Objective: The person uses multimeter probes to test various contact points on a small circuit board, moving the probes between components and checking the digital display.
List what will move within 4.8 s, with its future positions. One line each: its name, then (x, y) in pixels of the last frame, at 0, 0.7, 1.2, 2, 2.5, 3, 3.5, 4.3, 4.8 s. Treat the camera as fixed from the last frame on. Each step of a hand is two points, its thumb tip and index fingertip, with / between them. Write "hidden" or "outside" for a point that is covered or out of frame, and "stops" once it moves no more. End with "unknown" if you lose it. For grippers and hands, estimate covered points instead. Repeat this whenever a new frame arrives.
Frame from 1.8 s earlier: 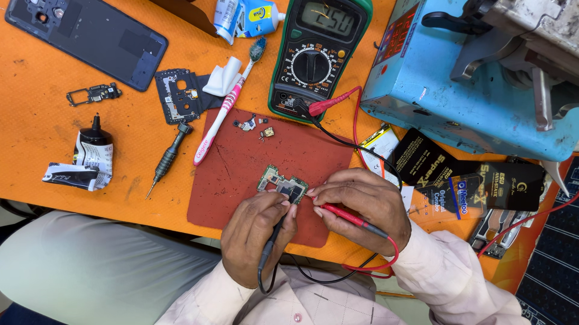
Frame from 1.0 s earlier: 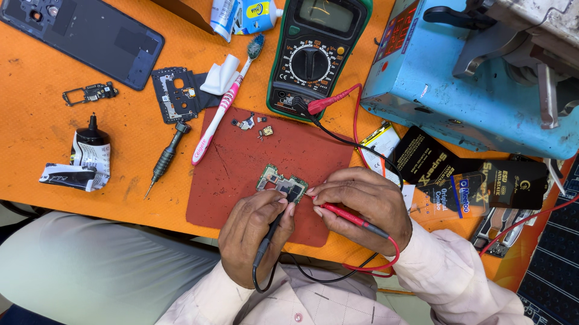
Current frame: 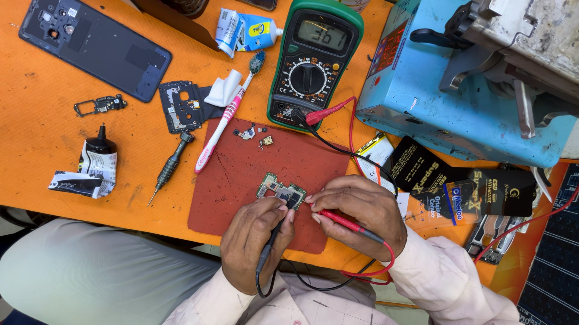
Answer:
red multimeter probe: (344, 222) (343, 221) (341, 220) (345, 223) (370, 257) (373, 259) (359, 257) (352, 250) (353, 244)
black multimeter probe: (269, 246) (265, 245) (265, 244) (243, 254) (260, 277) (279, 264) (268, 233) (267, 239) (267, 243)
small green circuit board: (281, 192) (281, 192) (281, 192) (281, 192) (281, 192) (300, 203) (291, 194) (295, 206) (289, 205)
left hand: (292, 215)/(280, 212) (291, 213)/(277, 212) (290, 213)/(276, 211) (273, 234)/(254, 227) (281, 251)/(280, 230) (300, 267)/(304, 231) (296, 238)/(281, 209) (282, 239)/(281, 219) (267, 250)/(282, 237)
right hand: (320, 220)/(317, 207) (319, 219)/(317, 206) (318, 218)/(316, 206) (322, 221)/(320, 210) (346, 251)/(344, 239) (346, 254)/(348, 244) (334, 246)/(337, 236) (330, 235)/(335, 225) (330, 230)/(335, 221)

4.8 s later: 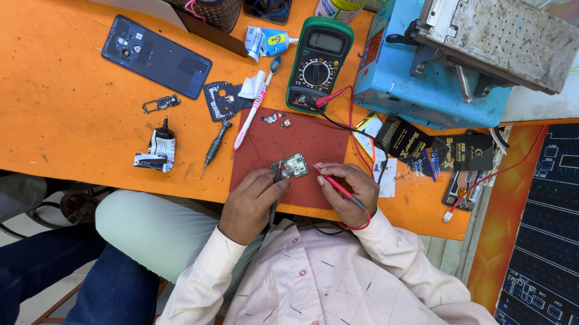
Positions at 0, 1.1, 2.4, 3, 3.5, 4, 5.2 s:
black multimeter probe: (275, 188) (259, 179) (275, 178) (262, 181) (264, 192) (262, 190) (285, 201)
small green circuit board: (290, 167) (299, 166) (299, 176) stops
left hand: (275, 194)/(286, 181) (282, 172)/(276, 154) (287, 184)/(291, 165) (286, 184)/(283, 161) (274, 180)/(268, 168) (275, 179)/(269, 170) (293, 181)/(292, 174)

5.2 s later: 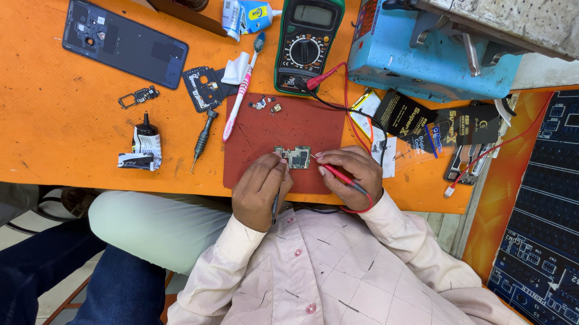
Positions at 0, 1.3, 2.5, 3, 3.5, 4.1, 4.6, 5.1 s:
black multimeter probe: (277, 191) (279, 189) (279, 185) (267, 178) (262, 176) (262, 169) stops
left hand: (285, 169)/(283, 162) (288, 165)/(284, 159) (291, 165)/(285, 158) (286, 164)/(281, 156) (282, 160)/(276, 153) (284, 155)/(275, 155) stops

